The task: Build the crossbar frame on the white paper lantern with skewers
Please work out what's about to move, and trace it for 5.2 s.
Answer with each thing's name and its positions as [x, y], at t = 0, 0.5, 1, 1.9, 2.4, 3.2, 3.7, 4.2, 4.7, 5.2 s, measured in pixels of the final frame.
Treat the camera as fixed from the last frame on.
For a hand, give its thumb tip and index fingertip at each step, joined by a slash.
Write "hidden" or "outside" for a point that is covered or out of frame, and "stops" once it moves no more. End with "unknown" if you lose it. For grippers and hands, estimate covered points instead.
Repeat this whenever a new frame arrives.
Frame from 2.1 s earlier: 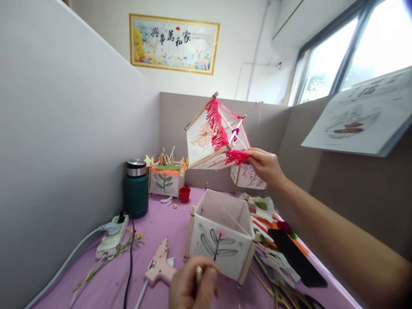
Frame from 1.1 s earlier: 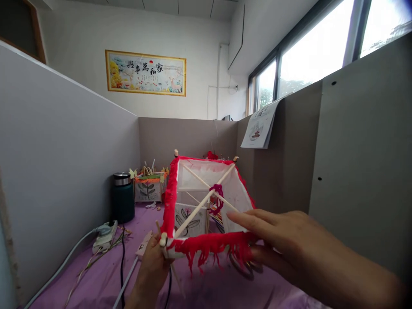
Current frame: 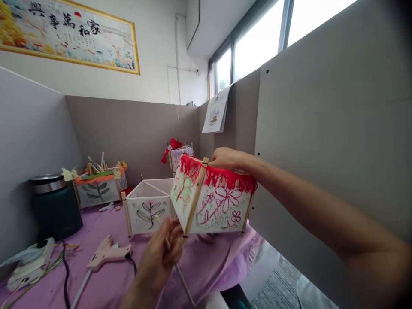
red-fringed paper lantern: [214, 197] [206, 199] [195, 177] [188, 199] [191, 194] [217, 206] [214, 219] [214, 216] stops
wooden skewer: [176, 264] [170, 264] [155, 274] [148, 258] [154, 255] [175, 267] [174, 273] [172, 274] [172, 278] [170, 271]
left hand: [173, 218]/[182, 223] [165, 219]/[166, 229] [161, 224]/[166, 228] [153, 221]/[154, 222] [159, 217]/[159, 223] [178, 225]/[182, 234] [184, 228]/[188, 235] [184, 232]/[184, 234] [193, 238]/[192, 238] [193, 237]/[194, 241]
right hand: [206, 168]/[217, 172] [207, 174]/[206, 175] [197, 155]/[197, 158] [194, 171]/[188, 173] [200, 171]/[192, 168] [216, 177]/[218, 180] [212, 193]/[220, 193] [207, 191]/[217, 195] [209, 188]/[218, 197] [211, 193]/[208, 194]

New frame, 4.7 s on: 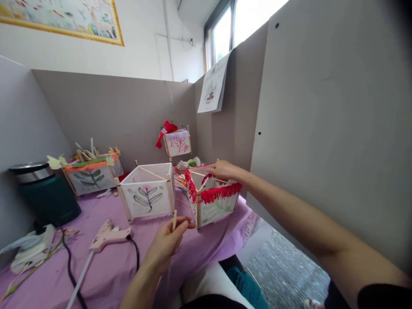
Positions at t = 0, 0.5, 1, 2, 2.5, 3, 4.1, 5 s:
red-fringed paper lantern: [212, 197] [213, 196] [212, 195] [212, 195] [210, 181] [204, 190] [212, 227] [209, 180]
wooden skewer: [171, 257] [168, 252] [163, 256] [155, 259] [149, 264] [135, 222] [170, 228] [150, 236]
left hand: [190, 220]/[190, 220] [190, 219]/[192, 222] [185, 221]/[188, 223] [179, 220]/[183, 222] [174, 218]/[180, 221] [157, 194]/[162, 194] [187, 228]/[180, 215] [167, 219]/[168, 215]
right hand: [206, 171]/[215, 179] [208, 176]/[205, 177] [205, 169]/[203, 169] [205, 155]/[202, 154] [199, 137]/[200, 138] [193, 139]/[199, 147] [213, 174]/[207, 193] [201, 159]/[206, 166]

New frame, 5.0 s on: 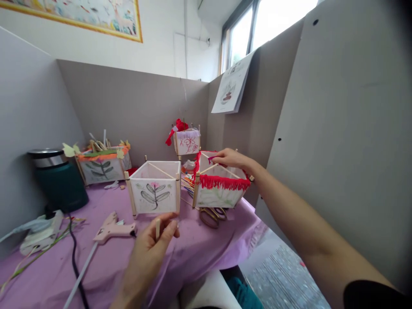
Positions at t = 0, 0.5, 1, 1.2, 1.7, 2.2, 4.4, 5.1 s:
red-fringed paper lantern: [220, 184] [211, 185] [210, 185] [207, 185] [217, 177] [227, 167] [157, 157] [157, 157]
wooden skewer: [157, 236] [145, 237] [137, 237] [137, 237] [132, 240] [133, 240] hidden [175, 209]
left hand: [177, 221]/[177, 216] [164, 223]/[166, 230] [156, 224]/[159, 227] [155, 224]/[160, 229] [150, 227]/[154, 237] [152, 227]/[156, 238] unknown
right hand: [214, 161]/[218, 168] [214, 165]/[216, 167] [212, 173]/[217, 174] [208, 172]/[212, 170] [215, 162]/[211, 164] [225, 145]/[215, 152] [151, 138]/[147, 140] [173, 217]/[175, 226]

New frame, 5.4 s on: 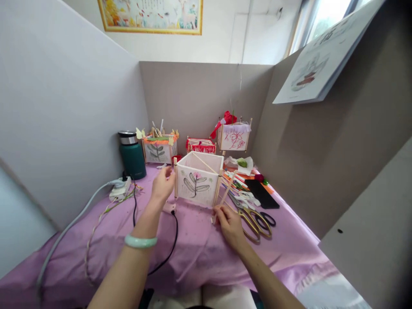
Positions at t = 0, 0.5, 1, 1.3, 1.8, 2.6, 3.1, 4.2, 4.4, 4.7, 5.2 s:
white paper lantern with leaf drawing: [199, 179] [204, 182] [208, 187] stops
wooden skewer: [225, 197] [232, 182] [235, 192] [234, 195] [251, 163] [249, 157] [220, 154] [203, 161] [204, 160] [203, 164] [201, 166]
left hand: [175, 173]/[173, 168] [180, 184]/[182, 181] [184, 201]/[185, 200] [185, 203]/[183, 206] [185, 184]/[179, 176] [185, 171]/[183, 165] [217, 163]/[216, 161] [208, 161]/[204, 165] [208, 161]/[205, 165] [208, 165]/[205, 169] [206, 167]/[211, 161]
right hand: [217, 209]/[214, 215] [227, 199]/[226, 205] [233, 206]/[229, 208] [230, 205]/[227, 210] [246, 184]/[243, 184] [247, 171]/[242, 175] [212, 169]/[209, 171] [237, 179]/[233, 179] stops

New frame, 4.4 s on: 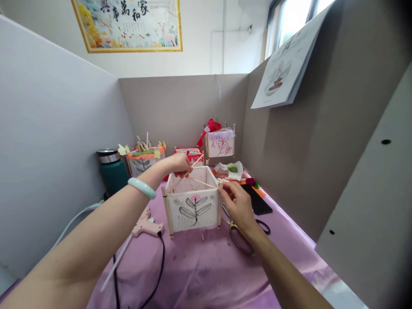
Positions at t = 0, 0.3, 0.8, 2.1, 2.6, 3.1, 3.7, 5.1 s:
wooden skewer: [187, 172] [188, 176] [186, 178] [182, 181] [183, 181] [185, 180] [178, 156] [194, 208]
gold-handled scissors: [237, 233] [237, 233] [237, 233] [237, 233] [237, 233] [237, 233] [236, 232] [250, 243]
left hand: [191, 173]/[189, 178] [192, 177]/[190, 181] [191, 179]/[197, 171] [191, 179]/[198, 173] [193, 179]/[198, 175] [194, 176]/[201, 175] [185, 150]/[186, 145] [202, 203]/[203, 202]
right hand: [221, 189]/[218, 190] [221, 189]/[218, 190] [221, 189]/[218, 189] [221, 188]/[217, 188] [221, 188]/[219, 189] [226, 190]/[224, 184] [242, 231]/[238, 226] [242, 244]/[233, 224]

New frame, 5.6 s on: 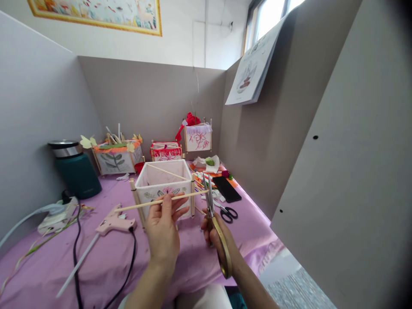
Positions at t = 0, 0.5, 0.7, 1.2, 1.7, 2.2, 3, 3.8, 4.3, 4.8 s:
wooden skewer: [162, 201] [163, 200] [162, 199] [158, 204] [158, 209] [156, 203] [156, 204] [157, 203] stops
left hand: [171, 195]/[173, 195] [170, 194]/[171, 195] [169, 194]/[171, 195] [183, 198]/[184, 194] [184, 201]/[186, 198] [181, 196]/[184, 196] [177, 198]/[183, 194] [179, 196]/[185, 195] [182, 195]/[187, 192] [182, 193]/[185, 192]
right hand: [209, 227]/[203, 212] [201, 224]/[202, 213] [203, 223]/[201, 214] [203, 225]/[202, 214] [203, 225]/[202, 213] [202, 225]/[201, 214] stops

